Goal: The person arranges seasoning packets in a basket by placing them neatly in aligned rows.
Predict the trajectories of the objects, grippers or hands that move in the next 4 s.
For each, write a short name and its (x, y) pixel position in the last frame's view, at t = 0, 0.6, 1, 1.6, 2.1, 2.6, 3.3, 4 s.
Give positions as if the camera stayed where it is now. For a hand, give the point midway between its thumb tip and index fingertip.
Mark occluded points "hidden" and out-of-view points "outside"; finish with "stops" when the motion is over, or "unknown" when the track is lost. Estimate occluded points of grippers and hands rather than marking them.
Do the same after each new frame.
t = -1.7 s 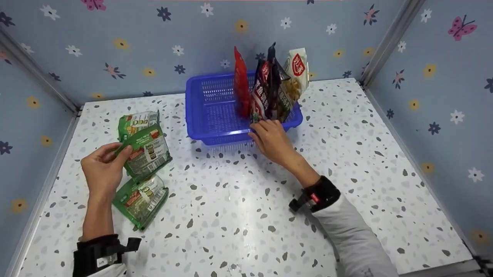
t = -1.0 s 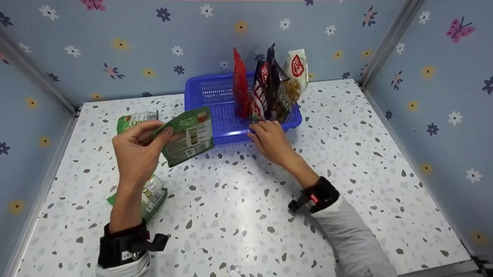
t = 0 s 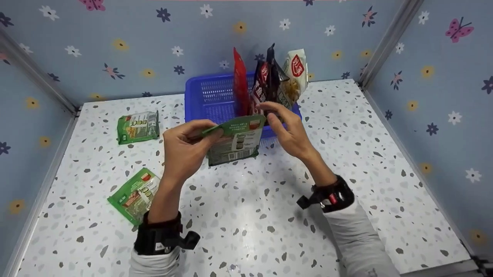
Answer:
green and orange seasoning packet: (235, 140) (239, 144) (240, 144) (251, 134) (254, 133) (253, 131) (235, 111) (246, 119)
left hand: (214, 127) (220, 129) (220, 130) (236, 134) (251, 141) (249, 138) (227, 120) (220, 120)
right hand: (258, 108) (249, 130) (251, 134) (263, 122) (266, 120) (265, 118) (262, 109) (238, 124)

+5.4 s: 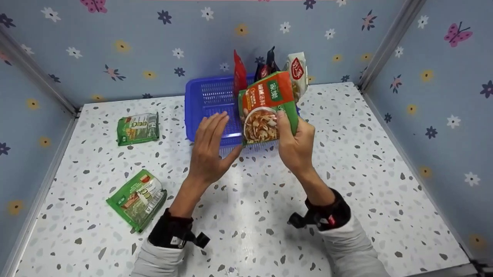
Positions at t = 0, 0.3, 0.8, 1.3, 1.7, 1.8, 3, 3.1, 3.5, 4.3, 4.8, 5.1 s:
green and orange seasoning packet: (267, 109) (281, 102) (279, 102) (265, 99) (245, 94) (242, 94) (235, 108) (235, 108) (237, 108) (236, 108) stops
left hand: (231, 129) (218, 128) (215, 132) stops
right hand: (271, 117) (285, 109) (283, 108) (266, 100) (244, 92) (242, 94) (235, 109) stops

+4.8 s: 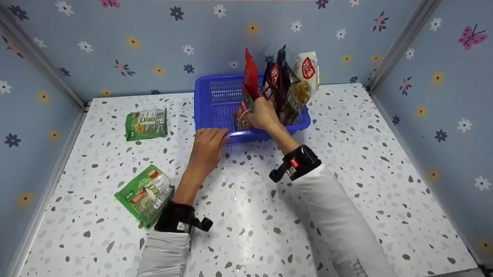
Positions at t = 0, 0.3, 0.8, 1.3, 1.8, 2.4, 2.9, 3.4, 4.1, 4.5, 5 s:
left hand: (223, 130) (224, 130) (224, 129) (224, 130) (223, 130) (224, 130) (214, 131) (158, 153) (144, 177) (140, 178) (140, 171)
right hand: (246, 111) (245, 109) (242, 108) (251, 113) (252, 126) stops

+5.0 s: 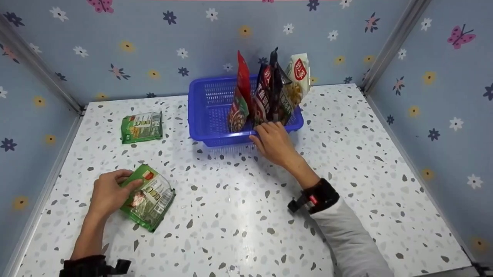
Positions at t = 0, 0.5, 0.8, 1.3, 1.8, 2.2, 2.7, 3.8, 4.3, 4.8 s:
green and brown seasoning packet: (146, 198) (157, 185) (174, 163) (217, 154) (239, 157) (239, 156) (246, 142) (250, 139) (250, 138) (230, 120)
left hand: (134, 173) (149, 162) (168, 148) (212, 138) (235, 142) (236, 143) (230, 131) (249, 147) (246, 144) (229, 127)
right hand: (247, 130) (248, 130) (246, 129) (241, 132) (236, 147) (237, 148) (250, 137) (255, 130) (253, 130) (256, 115)

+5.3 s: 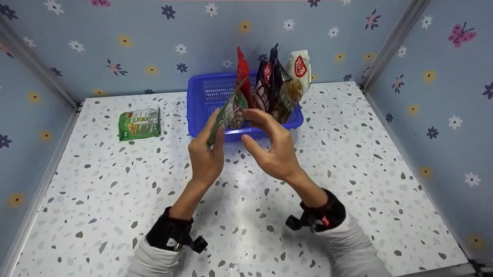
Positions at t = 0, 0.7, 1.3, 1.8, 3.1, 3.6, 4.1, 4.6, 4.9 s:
green and brown seasoning packet: (228, 113) (244, 125) (245, 126) (268, 108) (275, 103) (243, 93) (226, 101) (223, 107) (224, 108)
left hand: (216, 117) (220, 125) (221, 125) (228, 130) (205, 131) stops
right hand: (239, 120) (236, 127) (245, 131) (269, 116) (275, 108) (242, 90) (222, 97) (219, 106) (221, 108)

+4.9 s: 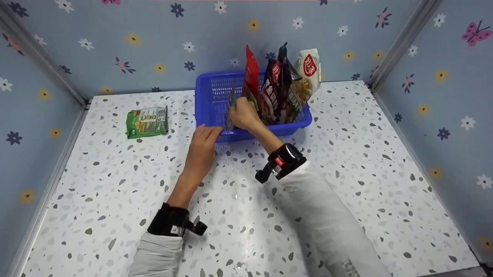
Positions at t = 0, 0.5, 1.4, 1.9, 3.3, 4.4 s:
left hand: (211, 130) (212, 130) (212, 130) (211, 131) (214, 127) (129, 107)
right hand: (229, 107) (233, 110) (234, 108) (243, 120) (251, 126) (251, 126)

